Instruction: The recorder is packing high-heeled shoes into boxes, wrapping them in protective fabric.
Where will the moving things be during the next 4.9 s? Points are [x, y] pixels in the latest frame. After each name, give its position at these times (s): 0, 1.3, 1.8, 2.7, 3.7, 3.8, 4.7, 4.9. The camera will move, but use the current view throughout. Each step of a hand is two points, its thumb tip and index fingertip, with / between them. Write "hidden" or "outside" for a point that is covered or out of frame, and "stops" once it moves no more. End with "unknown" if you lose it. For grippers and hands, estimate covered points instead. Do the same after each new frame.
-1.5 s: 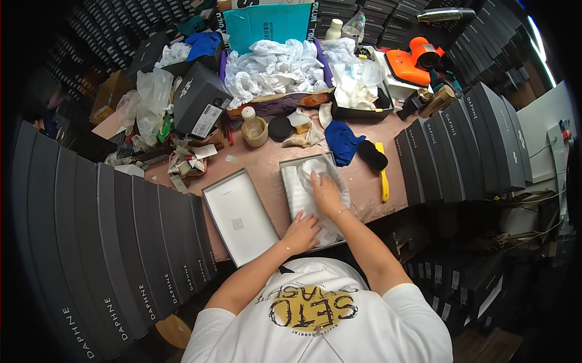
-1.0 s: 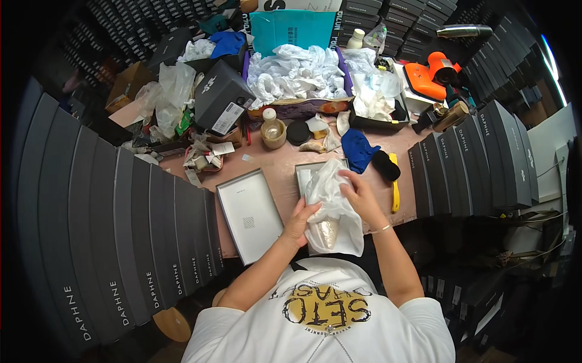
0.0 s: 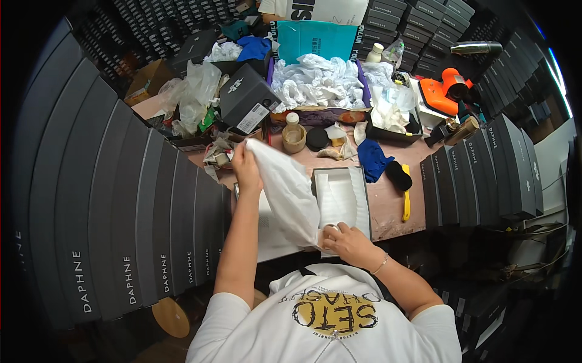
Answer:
glittery gold high-heeled shoe: [326, 238] [309, 235] [311, 234] [309, 248] [313, 232] [309, 232] [317, 236] [311, 227]
white fabric shoe bag: [287, 191] [268, 210] stops
white cardboard toe insert: hidden [306, 226] [314, 226] [345, 199] [344, 198] [339, 195] [313, 232] [311, 231]
left hand: [247, 146]/[254, 142] [292, 220]/[315, 224] [292, 221]/[313, 223] [290, 205]/[301, 212] [296, 215]/[319, 219] [291, 213]/[314, 217] [302, 223]/[315, 222] [295, 221]/[310, 218]
right hand: [339, 252]/[327, 240] [330, 226]/[338, 221] [329, 234]/[328, 225] [288, 226]/[291, 224] [343, 205]/[348, 198] [346, 201]/[350, 198] [315, 236]/[319, 232] [307, 226]/[312, 223]

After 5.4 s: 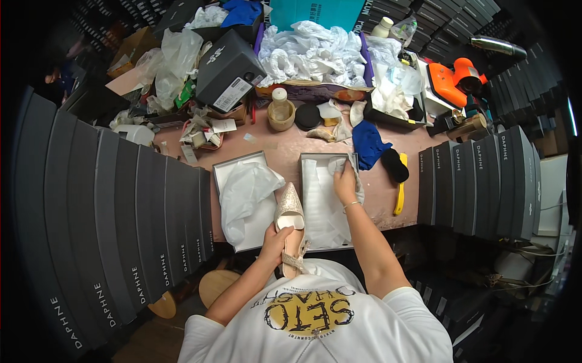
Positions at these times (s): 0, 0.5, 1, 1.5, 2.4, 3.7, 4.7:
glittery gold high-heeled shoe: [290, 229] [295, 232] [305, 236] [306, 236] [288, 215] [289, 205] [235, 203]
white foam sheet: [325, 200] [325, 200] [325, 200] [325, 200] [325, 200] [325, 200] [341, 194]
white cardboard toe insert: [290, 221] [290, 221] [304, 224] hidden hidden hidden hidden
crumpled white paper wad: [338, 167] [305, 215] [323, 189] [322, 191] [290, 190] hidden hidden
left hand: [293, 225]/[293, 218] [298, 223]/[292, 210] [314, 227]/[307, 209] [300, 223]/[298, 209] [281, 198]/[290, 191] [249, 206]/[264, 204] [306, 226]/[309, 218]
right hand: [335, 173]/[346, 161] [304, 223]/[309, 202] [320, 194]/[319, 181] [319, 197]/[320, 182] [297, 201]/[306, 164] [336, 195]/[326, 199] [356, 221]/[353, 216]

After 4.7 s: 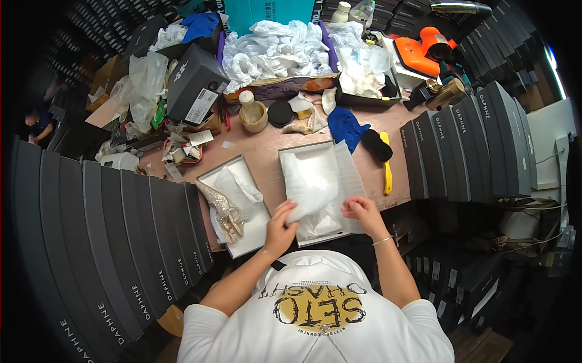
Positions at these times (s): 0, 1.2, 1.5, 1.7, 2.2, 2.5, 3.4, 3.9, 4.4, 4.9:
white fabric shoe bag: [318, 221] [318, 221] [318, 221] [318, 221] [295, 181] [297, 191] [285, 212] [275, 221] [267, 190] [267, 200]
white foam sheet: [317, 181] [336, 171] [330, 219] stops
left hand: [296, 221]/[296, 212] [288, 186]/[278, 177] [281, 204]/[269, 189] [283, 214]/[271, 199] [303, 218]/[287, 194] [285, 211]/[280, 196] [256, 216]/[259, 209] [238, 212]/[259, 208] [257, 183]/[266, 177] [249, 179]/[260, 180]
right hand: [345, 206]/[341, 202] [339, 196]/[345, 187] [303, 208]/[309, 180] [300, 210]/[306, 179] [302, 202]/[310, 179] [303, 189]/[307, 180] [317, 208]/[322, 197] [310, 235]/[309, 216] [302, 243]/[302, 223] [292, 258]/[287, 250]

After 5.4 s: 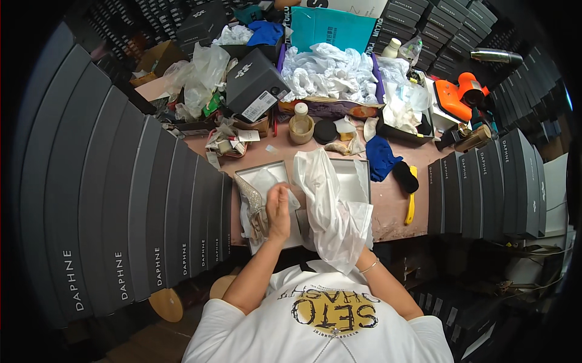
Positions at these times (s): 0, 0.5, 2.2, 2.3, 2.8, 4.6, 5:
white fabric shoe bag: [266, 184] [266, 184] [266, 184] [265, 174] [288, 177] [406, 109] [409, 112]
white fabric shoe bag: [331, 211] [310, 186] [239, 204] [244, 204] [261, 193] [415, 119] [417, 120]
left hand: [287, 188]/[291, 184] [245, 141]/[253, 145] [259, 241]/[265, 227] [262, 238]/[267, 229] [281, 201]/[285, 187] [344, 216]/[337, 205] [342, 202]/[338, 200]
right hand: [324, 234]/[326, 210] [343, 237]/[340, 212] [262, 200]/[262, 197] [250, 193]/[251, 188] [290, 208]/[296, 208] [401, 133]/[404, 133] [359, 214]/[351, 198]

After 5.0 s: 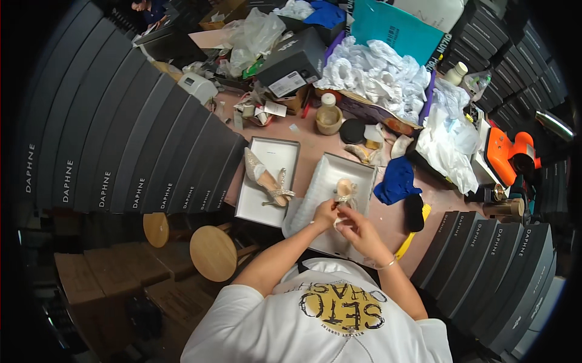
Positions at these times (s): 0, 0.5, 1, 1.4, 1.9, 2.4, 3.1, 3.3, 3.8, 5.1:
glittery gold high-heeled shoe: [266, 180] [266, 180] [284, 176] [290, 210] [284, 204] [269, 176] [241, 183] stops
glittery gold high-heeled shoe: [343, 197] [340, 225] [327, 239] [323, 227] [321, 222] [315, 217] [306, 221] [303, 226] [355, 202] [337, 215]
crumpled white paper wad: [259, 171] [259, 171] hidden hidden hidden [275, 164] [248, 181] stops
crumpled white paper wad: hidden hidden hidden hidden hidden hidden hidden hidden [375, 192] [348, 207]
left hand: [342, 208]/[341, 204] [286, 200]/[294, 187] [274, 187]/[277, 177] [290, 193]/[300, 198] [287, 194]/[299, 193] [267, 200]/[271, 193] [286, 222]/[289, 214] [282, 229]/[284, 221] [244, 202]/[248, 201] [311, 196]/[319, 198]
right hand: [340, 227]/[341, 208] [325, 236]/[347, 210] [331, 252]/[337, 217] [338, 236]/[325, 207] [335, 233]/[322, 204] [309, 232]/[312, 203] [300, 233]/[296, 208] [293, 244]/[291, 218] [342, 216]/[331, 200] [325, 243]/[330, 231]

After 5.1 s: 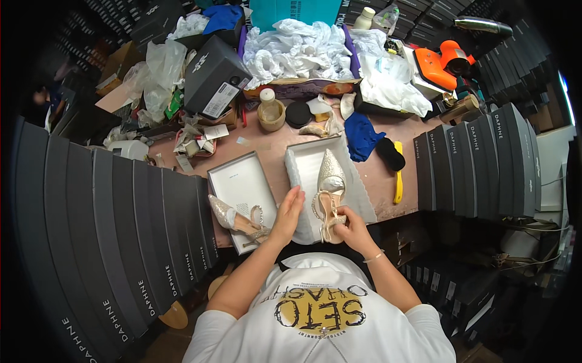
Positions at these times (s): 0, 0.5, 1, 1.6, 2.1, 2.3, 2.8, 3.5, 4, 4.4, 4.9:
glittery gold high-heeled shoe: [329, 196] [304, 225] [287, 225] [293, 221] [289, 212] [291, 212] [278, 230] [286, 217] [294, 225] [277, 215] [293, 210]
white cardboard toe insert: hidden hidden [289, 216] [295, 210] [337, 173] [337, 173] [337, 173] [337, 173] [337, 173] [330, 177] [292, 215]
crumpled white paper wad: [332, 183] [309, 209] [340, 171] [305, 159] stops
left hand: [299, 194]/[305, 192] [313, 242]/[308, 221] [281, 227]/[290, 224] [298, 240]/[287, 212] [298, 234]/[285, 210] [260, 213]/[279, 200] [255, 189]/[263, 194] [282, 212]/[281, 202] [286, 213]/[289, 203] [276, 204]/[268, 194] [300, 238]/[273, 208]
right hand: [336, 227]/[333, 214] [314, 223]/[308, 208] [333, 201]/[336, 189] [307, 227]/[305, 221] [280, 210]/[284, 208] [275, 205]/[283, 207] [257, 231]/[266, 221] [299, 239]/[293, 222] [295, 208]/[292, 182] [328, 182]/[332, 175] [304, 230]/[299, 220]

